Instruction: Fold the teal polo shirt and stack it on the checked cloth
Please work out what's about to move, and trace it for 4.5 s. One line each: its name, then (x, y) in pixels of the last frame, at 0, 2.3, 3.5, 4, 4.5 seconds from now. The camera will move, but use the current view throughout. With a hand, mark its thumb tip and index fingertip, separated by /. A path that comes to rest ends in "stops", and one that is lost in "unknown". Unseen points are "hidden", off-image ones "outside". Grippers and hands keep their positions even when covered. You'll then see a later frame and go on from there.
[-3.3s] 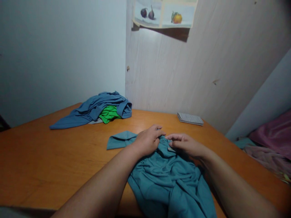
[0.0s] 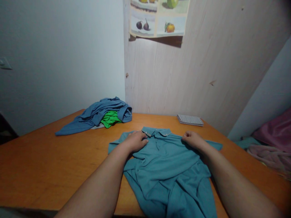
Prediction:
teal polo shirt: (169, 170) (165, 163) (158, 152) outside (154, 146)
left hand: (149, 141)/(146, 141) (125, 113)/(124, 113) (110, 92)/(110, 93) (28, 160)/(58, 148) unknown

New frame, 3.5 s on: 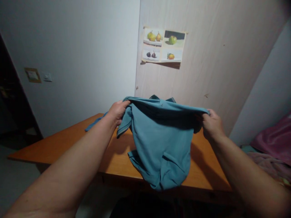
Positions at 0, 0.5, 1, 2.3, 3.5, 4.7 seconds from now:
teal polo shirt: (161, 140) (170, 159) (158, 142) (155, 151) (161, 151) (159, 156)
left hand: (133, 102)/(132, 103) (112, 129)/(117, 128) unknown
right hand: (198, 114)/(199, 112) (221, 130)/(221, 135) (188, 119)/(191, 114) (197, 155)/(200, 159) unknown

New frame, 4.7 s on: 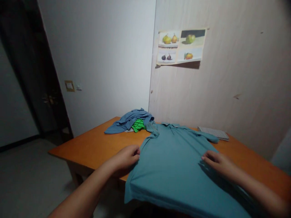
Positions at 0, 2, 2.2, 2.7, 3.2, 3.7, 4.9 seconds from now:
teal polo shirt: (177, 167) (174, 151) (172, 151) (171, 152) (171, 153) (171, 154) (172, 167)
pile of blue and green clothes: (133, 122) (124, 120) stops
left hand: (136, 158)/(139, 157) (147, 124)/(146, 121) (155, 126)/(152, 128) (141, 122)/(141, 120) (145, 124)/(144, 125) (145, 125)/(144, 124) (147, 145)/(145, 144)

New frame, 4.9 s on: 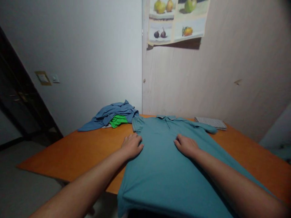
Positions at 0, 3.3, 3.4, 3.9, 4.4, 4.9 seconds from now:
teal polo shirt: (170, 162) (171, 152) (170, 152) (169, 155) (169, 156) (170, 159)
left hand: (142, 144)/(141, 142) (166, 129)/(165, 129) (166, 128)/(164, 128) (166, 130)/(165, 127) (166, 129)/(162, 125) (166, 128)/(163, 125)
right hand: (176, 141)/(178, 142) (172, 129)/(172, 126) (174, 125)/(173, 126) (175, 122)/(175, 123) (175, 116)/(174, 115) (176, 123)/(177, 121)

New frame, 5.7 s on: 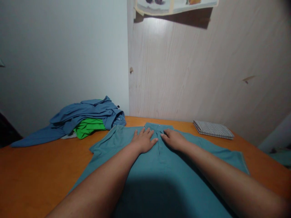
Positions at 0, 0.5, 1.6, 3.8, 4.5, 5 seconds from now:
teal polo shirt: (159, 173) (159, 173) (159, 173) (154, 173) (153, 172) hidden
right hand: (162, 134)/(163, 132) (160, 131)/(162, 126) (197, 177)/(194, 160) (170, 171)/(170, 155) stops

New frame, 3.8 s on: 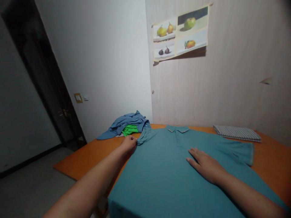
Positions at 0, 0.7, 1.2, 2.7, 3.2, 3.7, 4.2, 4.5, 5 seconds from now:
left hand: (138, 140)/(136, 143) (146, 136)/(143, 135) unknown

